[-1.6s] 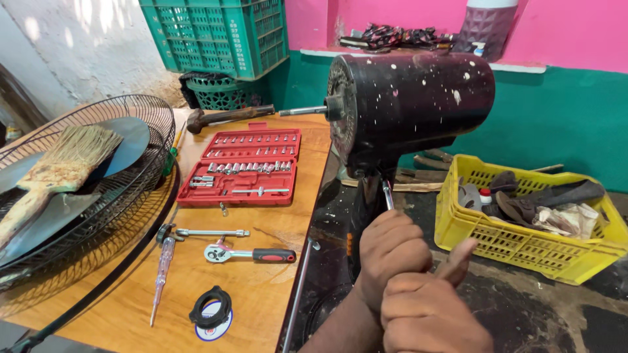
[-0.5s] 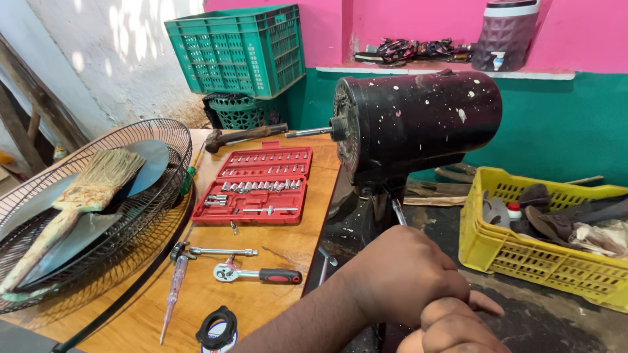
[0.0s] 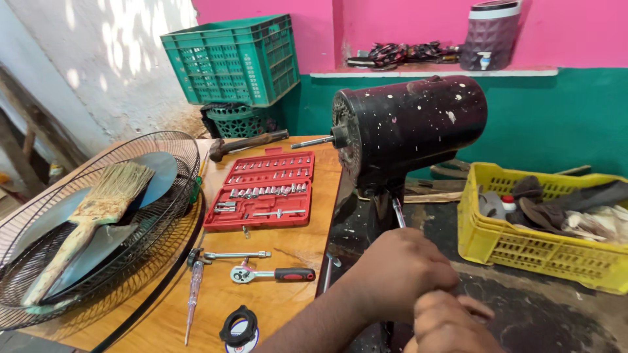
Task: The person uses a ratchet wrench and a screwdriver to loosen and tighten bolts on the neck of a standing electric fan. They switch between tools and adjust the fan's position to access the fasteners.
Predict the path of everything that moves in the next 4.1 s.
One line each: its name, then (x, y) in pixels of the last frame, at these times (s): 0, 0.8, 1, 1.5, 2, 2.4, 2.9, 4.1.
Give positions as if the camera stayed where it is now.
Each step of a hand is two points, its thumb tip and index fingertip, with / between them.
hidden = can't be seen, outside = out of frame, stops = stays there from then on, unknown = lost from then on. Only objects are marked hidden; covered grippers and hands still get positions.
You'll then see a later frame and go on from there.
socket screwdriver with black handle: (402, 226) (401, 226) (408, 227) (400, 211) (402, 211) (400, 213) (420, 300) (265, 215)
small chrome socket: (395, 202) (388, 204) (393, 203) (392, 194) (394, 195) (391, 195) hidden (242, 199)
left hand: (448, 305)/(434, 294) (461, 284)/(442, 275) (487, 260)/(455, 275) (473, 227)/(435, 267) (469, 254)/(443, 273) (456, 282)/(442, 280) (411, 270)/(426, 252) (242, 200)/(245, 195)
right hand: (408, 340)/(418, 340) (419, 324)/(441, 332) (431, 250)/(427, 270) (420, 327)/(438, 327) (432, 311)/(436, 331) (424, 316)/(433, 325) outside (287, 238)/(293, 223)

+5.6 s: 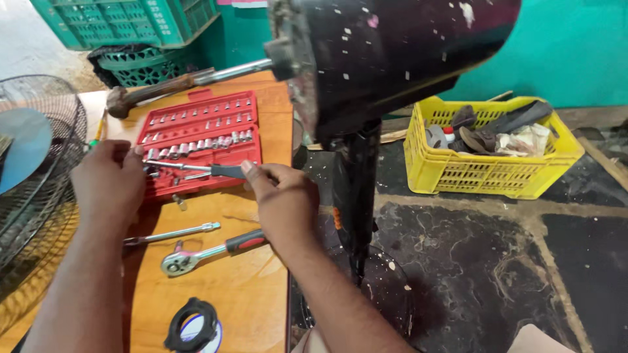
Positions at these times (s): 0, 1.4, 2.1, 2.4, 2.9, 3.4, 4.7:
socket screwdriver with black handle: (206, 169) (178, 179) (166, 223) stops
ratchet wrench with red-black grip: (220, 250) (220, 250) (191, 263) (185, 248) (264, 202) (262, 204) (269, 206)
small chrome bit socket: (179, 247) (179, 247) (166, 249) (158, 234) (236, 180) (234, 183) (183, 227)
left hand: (136, 151)/(125, 151) (140, 145)/(131, 141) (141, 152)/(133, 148) (159, 148)/(160, 162) (230, 196)/(240, 179) (223, 194)/(236, 187) (151, 174)/(139, 170)
right hand: (246, 168)/(253, 181) (232, 182)/(248, 177) (166, 287)/(174, 265) (174, 263)/(182, 251) (250, 195)/(251, 199) (249, 204)/(250, 177) (244, 200)/(258, 180)

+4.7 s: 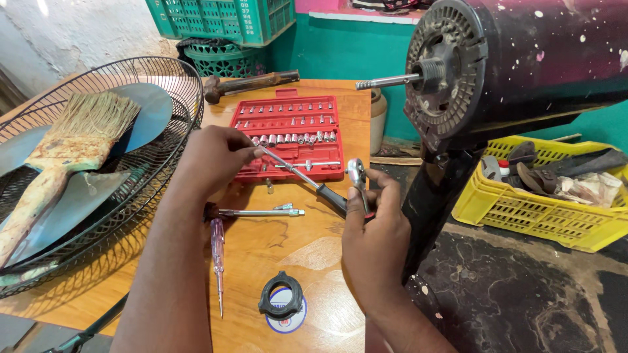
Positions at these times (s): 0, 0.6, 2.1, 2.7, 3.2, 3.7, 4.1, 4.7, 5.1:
socket screwdriver with black handle: (314, 184) (314, 184) (316, 174) (316, 182) (314, 181) (300, 199) (253, 198) stops
ratchet wrench with red-black grip: (364, 201) (362, 200) (364, 211) (358, 213) (356, 213) (347, 215) (348, 218) (384, 240) (376, 239)
small chrome socket: hidden hidden hidden hidden hidden hidden (300, 159) (336, 190) (347, 199)
left hand: (258, 155)/(246, 150) (253, 148)/(259, 120) (228, 88)/(231, 98) (217, 138)/(218, 129) (228, 210)/(213, 193) (244, 148)/(241, 145) (291, 152)/(297, 147) (325, 188)/(327, 179) (332, 197)/(334, 186)
right hand: (354, 191)/(368, 175) (351, 195)/(368, 175) (353, 209)/(351, 204) (351, 213)/(352, 200) (347, 207)/(352, 201) (344, 214)/(346, 202) (344, 217)/(348, 203) (406, 198)/(364, 211) (397, 202)/(367, 229)

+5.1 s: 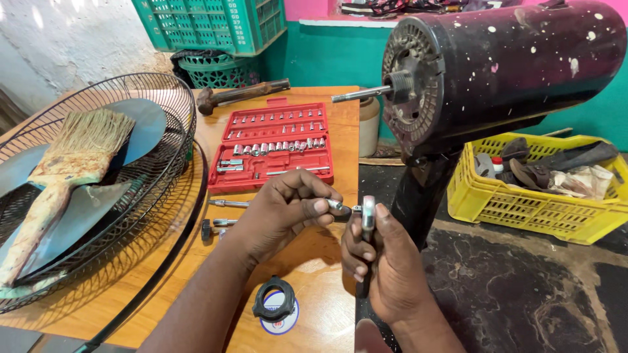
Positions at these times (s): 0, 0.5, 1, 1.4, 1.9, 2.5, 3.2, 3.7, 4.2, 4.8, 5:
ratchet wrench with red-black grip: (366, 243) (359, 240) (354, 223) (358, 222) (348, 215) (366, 236) (450, 228) (433, 218) (430, 216) (469, 188) (469, 187)
black paint-spattered standing fan: (498, 74) (498, 74) (498, 74) (498, 74) (498, 74) (498, 74) (498, 74) (498, 91) (499, 88) (507, 84) (504, 82)
small chrome socket: (336, 205) (337, 203) (330, 192) (334, 192) (318, 201) (327, 228) (438, 187) (422, 177) (421, 179) (435, 175) (431, 175)
left hand: (321, 204)/(323, 193) (322, 205)/(328, 195) (321, 199)/(326, 190) (321, 198)/(327, 191) (310, 206)/(326, 188) (326, 231)/(341, 225) (404, 179)/(396, 166) (409, 166)/(417, 149) (411, 165)/(416, 151) (408, 163)/(419, 156) (413, 164)/(421, 155)
right hand: (383, 206)/(355, 233) (371, 204)/(346, 227) (359, 186)/(339, 211) (358, 183)/(335, 209) (340, 215)/(340, 235) (363, 237)/(357, 231) (450, 225)/(434, 222) (418, 214)/(416, 209) (419, 211)/(420, 201) (499, 200)/(480, 178) (490, 202)/(475, 178)

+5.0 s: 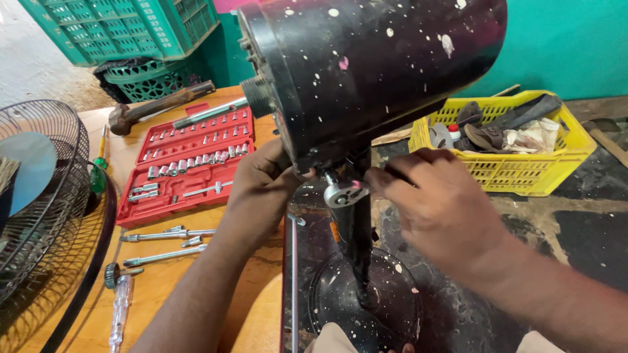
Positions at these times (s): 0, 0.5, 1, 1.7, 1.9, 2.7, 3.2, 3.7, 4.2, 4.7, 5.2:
ratchet wrench with red-black grip: (371, 186) (358, 213) (317, 236) (367, 203) (372, 196) (375, 183) (352, 218) (338, 214) (336, 217) (311, 231) (376, 196)
black paint-spattered standing fan: (368, 67) (366, 70) (361, 70) (358, 66) (359, 67) (359, 66) (359, 66) (358, 59) (355, 63) (358, 70) (357, 63)
right hand: (395, 200)/(374, 176) (357, 220)/(350, 199) (321, 223)/(307, 214) (360, 210)/(362, 199) (374, 206)/(379, 197) (377, 188)/(381, 170) (347, 211)/(350, 209) (328, 212)/(312, 227) (327, 204)/(316, 216) (318, 203)/(287, 227) (373, 201)/(383, 194)

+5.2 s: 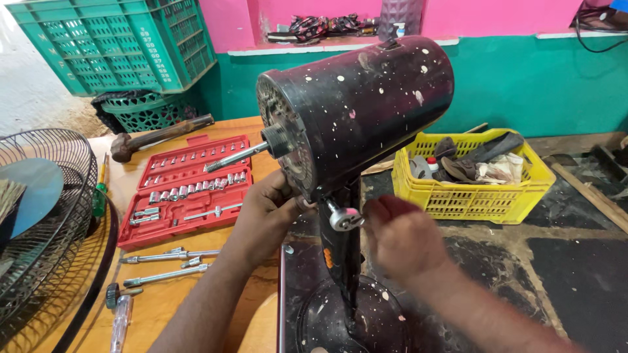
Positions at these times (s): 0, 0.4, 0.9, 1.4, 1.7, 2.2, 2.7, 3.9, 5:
ratchet wrench with red-black grip: (368, 220) (365, 219) (335, 247) (369, 214) (353, 238) (373, 218) (352, 239) (336, 245) (363, 233)
right hand: (366, 224)/(374, 218) (358, 223)/(365, 214) (322, 240)/(319, 234) (372, 216)/(377, 208) (338, 233)/(341, 224) (375, 229)/(381, 223) (338, 233)/(344, 229) (320, 240)/(308, 253) (349, 232)/(356, 232)

